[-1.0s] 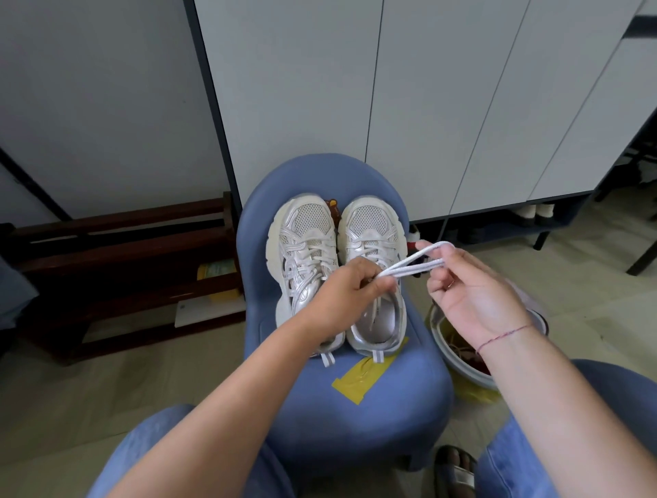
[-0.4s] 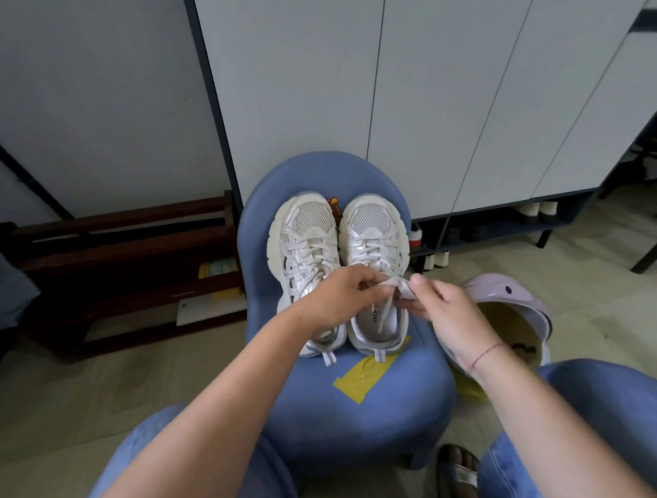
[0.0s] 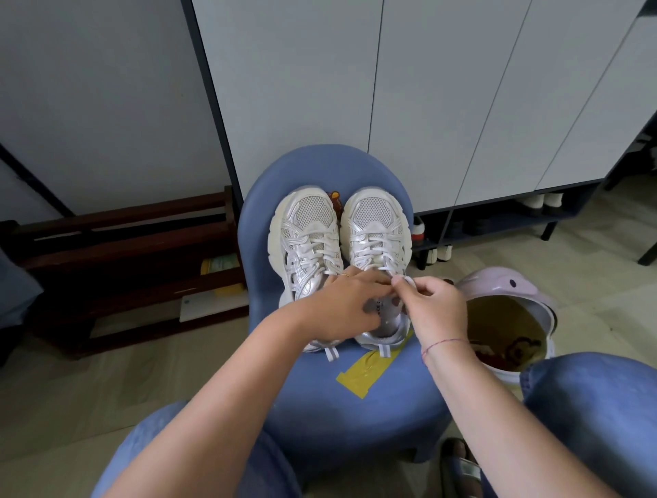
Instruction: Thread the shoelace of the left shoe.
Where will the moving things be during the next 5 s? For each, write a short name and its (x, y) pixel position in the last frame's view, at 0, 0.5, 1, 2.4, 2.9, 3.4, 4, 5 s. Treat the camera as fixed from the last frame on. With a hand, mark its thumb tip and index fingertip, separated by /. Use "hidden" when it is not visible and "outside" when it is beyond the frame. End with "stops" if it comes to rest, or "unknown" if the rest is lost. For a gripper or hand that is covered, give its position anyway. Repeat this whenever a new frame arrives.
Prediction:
white sneaker (left foot): (309, 262) (309, 262) (309, 262) (309, 262) (313, 274) (312, 344) (312, 346) (47, 210)
white sneaker (right foot): (377, 262) (377, 262) (377, 262) (377, 262) (378, 273) (385, 342) (382, 345) (167, 199)
white shoelace: (390, 275) (380, 286) (380, 284) (380, 277) (377, 267) (375, 306) (373, 310) (157, 151)
left hand: (378, 314)/(398, 298) (371, 226)/(383, 246) (363, 227)/(384, 247) (318, 219)/(333, 241) (336, 299)/(280, 263) (307, 311)/(297, 320) (355, 389)/(310, 341) (90, 239)/(49, 200)
right hand: (395, 274)/(398, 295) (375, 307)/(377, 305) (336, 326)/(359, 322) (389, 294)/(393, 286) (383, 305)/(400, 263) (399, 307)/(379, 322) (372, 382)/(385, 320) (151, 234)/(171, 184)

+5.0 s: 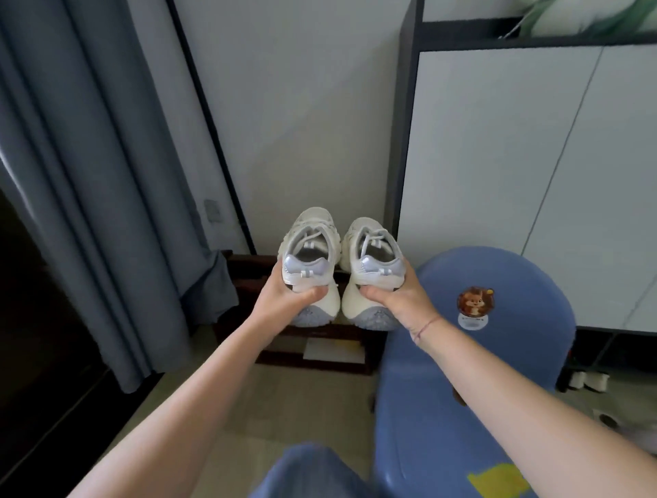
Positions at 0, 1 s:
white sneaker (right foot): (373, 271) (339, 263)
white shoelace: (373, 238) (340, 245)
left hand: (327, 288)/(311, 259) (308, 273)/(294, 259)
right hand: (359, 293)/(374, 261) (329, 273)/(347, 256)

